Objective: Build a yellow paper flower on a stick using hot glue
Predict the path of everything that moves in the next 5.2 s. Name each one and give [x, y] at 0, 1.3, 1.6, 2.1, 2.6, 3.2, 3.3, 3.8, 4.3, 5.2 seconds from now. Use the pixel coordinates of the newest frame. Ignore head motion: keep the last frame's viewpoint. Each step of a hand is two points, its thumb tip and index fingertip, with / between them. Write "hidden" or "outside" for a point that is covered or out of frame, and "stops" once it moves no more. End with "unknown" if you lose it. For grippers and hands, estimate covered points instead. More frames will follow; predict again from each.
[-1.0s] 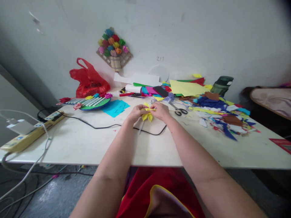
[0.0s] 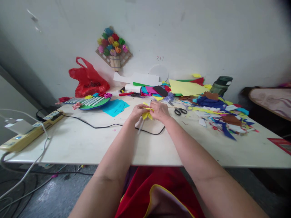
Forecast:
right hand: [151, 109]/[150, 109] [155, 106]/[155, 107] [157, 105]/[158, 107] [155, 106]/[160, 109] [152, 105]/[152, 106] [153, 105]/[157, 107] [153, 105]/[158, 108] [151, 107]/[157, 108] [151, 107]/[156, 109] [150, 102]/[151, 106]

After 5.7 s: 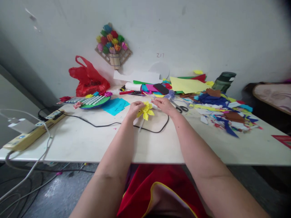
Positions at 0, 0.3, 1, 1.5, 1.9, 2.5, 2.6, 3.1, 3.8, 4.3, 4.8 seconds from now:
right hand: [152, 101]/[153, 106] [152, 103]/[149, 101] [152, 107]/[148, 104] [152, 107]/[146, 104] [151, 107]/[146, 104] [150, 106]/[146, 106] [150, 106]/[146, 107] [150, 106]/[147, 107] [148, 106]/[148, 107] stops

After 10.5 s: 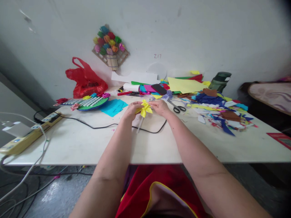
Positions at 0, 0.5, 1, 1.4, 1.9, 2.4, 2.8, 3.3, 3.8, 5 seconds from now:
left hand: [143, 107]/[142, 105] [143, 106]/[141, 105] [143, 106]/[142, 104] [142, 104]/[141, 104] [143, 105]/[141, 105] [141, 100]/[141, 103] [144, 101]/[142, 105] [145, 103]/[144, 107] stops

